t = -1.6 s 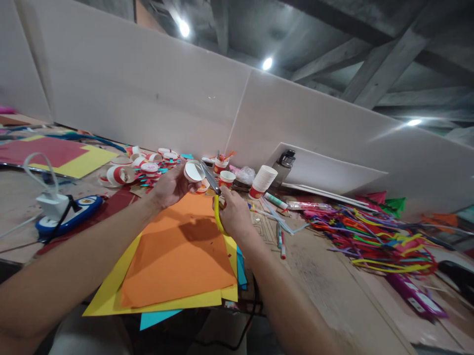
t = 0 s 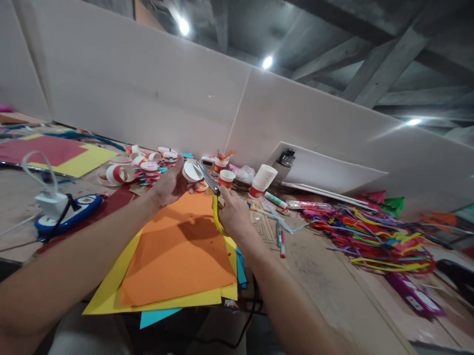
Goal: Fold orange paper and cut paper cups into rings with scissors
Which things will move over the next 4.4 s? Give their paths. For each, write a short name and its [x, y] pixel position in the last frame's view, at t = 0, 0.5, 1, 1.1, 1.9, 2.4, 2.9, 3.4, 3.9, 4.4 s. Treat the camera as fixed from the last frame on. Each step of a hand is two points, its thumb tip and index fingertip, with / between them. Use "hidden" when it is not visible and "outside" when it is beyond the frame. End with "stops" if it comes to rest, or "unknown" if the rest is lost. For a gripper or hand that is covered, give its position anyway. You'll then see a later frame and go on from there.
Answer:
scissors with yellow and red handles: [216, 191] [217, 191] [217, 192] [217, 193] [216, 192] [215, 194] [214, 194] [214, 193] [212, 195] [214, 205]
trimmed paper cup base: [193, 171] [192, 169] [192, 170] [191, 171] [192, 175] [189, 176] [189, 177] [189, 179] [185, 178] [184, 175]
left hand: [181, 152]/[200, 169] [182, 153]/[196, 162] [185, 155]/[197, 166] [183, 153]/[194, 166] [185, 155]/[198, 173] [185, 155]/[197, 173] [182, 153]/[197, 175] [186, 156]/[196, 178] [183, 153]/[194, 181] [182, 157]/[190, 175]
right hand: [220, 203]/[218, 189] [221, 202]/[218, 191] [219, 202]/[217, 190] [218, 202]/[216, 191] [218, 202]/[216, 189] [218, 203]/[216, 190] [218, 203]/[215, 190] [217, 204]/[215, 189] [215, 204]/[213, 192] [212, 207]/[211, 204]

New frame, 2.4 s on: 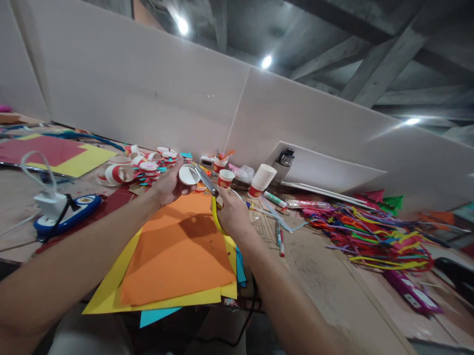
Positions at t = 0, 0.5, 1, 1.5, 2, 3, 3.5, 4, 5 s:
scissors with yellow and red handles: [215, 193] [214, 193] [214, 193] [211, 195] [214, 204] [182, 230] stops
trimmed paper cup base: [188, 176] [188, 177] [188, 179] [185, 178] [184, 175] [187, 167] [174, 159] [198, 180] [203, 183]
left hand: [184, 154]/[197, 172] [181, 153]/[197, 175] [186, 155]/[196, 178] [183, 152]/[193, 180] [182, 157]/[189, 175] [186, 161]/[186, 163] [179, 155]/[175, 156] [207, 187]/[201, 176] [207, 191]/[206, 177]
right hand: [217, 202]/[215, 190] [217, 203]/[214, 189] [216, 203]/[214, 188] [215, 204]/[212, 192] [211, 207]/[210, 204] [217, 208]/[213, 206] [157, 251]/[152, 248] [215, 200]/[213, 201] [215, 196]/[212, 208]

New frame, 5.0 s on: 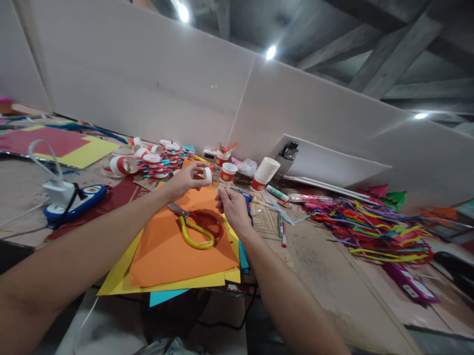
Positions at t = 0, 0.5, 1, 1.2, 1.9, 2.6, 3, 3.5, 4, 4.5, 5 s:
scissors with yellow and red handles: [189, 219] [186, 216] [214, 190] [225, 180] [238, 178] [252, 164] [245, 172] [238, 179] [235, 179] [229, 183] [227, 182]
trimmed paper cup base: [207, 175] [190, 153] [196, 162] [206, 171] [195, 163] [206, 182] [209, 181] [213, 179] [215, 177] [207, 171] [207, 172]
thin red paper strip: hidden hidden hidden hidden hidden [222, 201] [207, 239] stops
left hand: [212, 182]/[210, 168] [188, 151]/[194, 144] [192, 148]/[207, 154] [202, 159]/[214, 163] [191, 149]/[201, 162] [205, 167]/[218, 189] [204, 184]/[216, 181] [214, 189]/[218, 172] [215, 186]/[220, 174] [201, 161]/[211, 163] [201, 157]/[212, 166]
right hand: [219, 188]/[216, 199] [195, 226]/[195, 214] unknown

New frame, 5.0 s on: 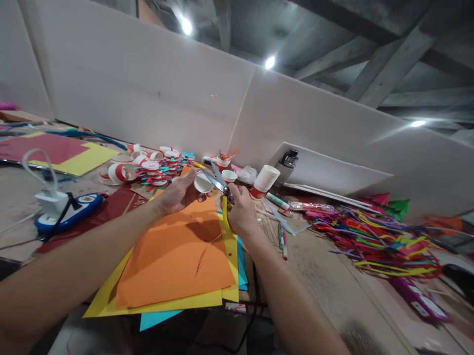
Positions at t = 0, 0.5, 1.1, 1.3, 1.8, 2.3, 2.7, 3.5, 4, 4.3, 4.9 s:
trimmed paper cup base: [204, 181] [202, 183] [201, 182] [200, 181] [199, 184] [194, 182] [191, 182] [202, 178] [204, 179] [208, 186] [210, 184]
left hand: [198, 166]/[209, 176] [197, 167]/[206, 177] [195, 163]/[205, 178] [194, 161]/[204, 180] [192, 161]/[204, 182] [189, 157]/[202, 186] [186, 157]/[198, 188] [197, 175]/[206, 168] [206, 191]/[207, 168] [210, 198]/[211, 177] [212, 191]/[212, 174]

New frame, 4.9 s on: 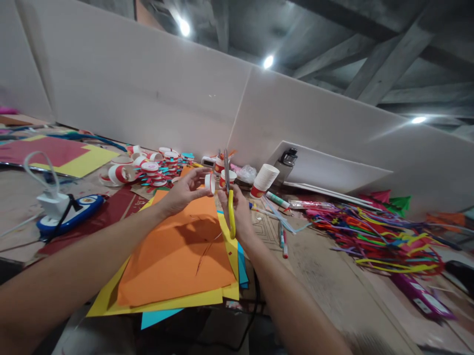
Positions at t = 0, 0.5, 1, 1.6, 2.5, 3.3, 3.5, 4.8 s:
scissors with yellow and red handles: [229, 191] [225, 192] [224, 192] [230, 191] [218, 198] [217, 198] [218, 197] [228, 192]
trimmed paper cup base: [210, 183] [202, 176] [205, 179] [204, 180] [202, 179] [202, 180] [203, 177] [208, 184]
left hand: [212, 191]/[211, 173] [207, 183]/[202, 167] [209, 188]/[207, 171] [202, 185]/[207, 170] [207, 188]/[200, 169] [210, 191]/[201, 171] [207, 187]/[202, 170] [208, 190]/[212, 175]
right hand: [218, 194]/[219, 189] [217, 195]/[218, 192] [217, 195]/[218, 187] [223, 193]/[223, 186] [213, 203]/[213, 192] [213, 204]/[213, 193] [213, 201]/[214, 194] [219, 194]/[221, 189]

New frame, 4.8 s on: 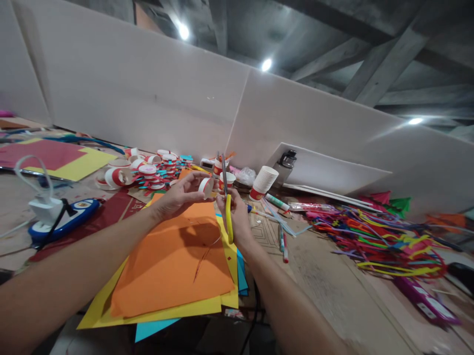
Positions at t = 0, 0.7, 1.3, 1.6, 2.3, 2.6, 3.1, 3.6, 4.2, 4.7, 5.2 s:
left hand: [206, 194]/[210, 178] [206, 196]/[208, 174] [204, 192]/[209, 179] [207, 200]/[217, 184] [197, 184]/[208, 173] [197, 184]/[209, 175] [198, 184]/[210, 176] [197, 183]/[210, 176] [194, 177]/[209, 178] [196, 181]/[204, 170] [204, 195]/[209, 180]

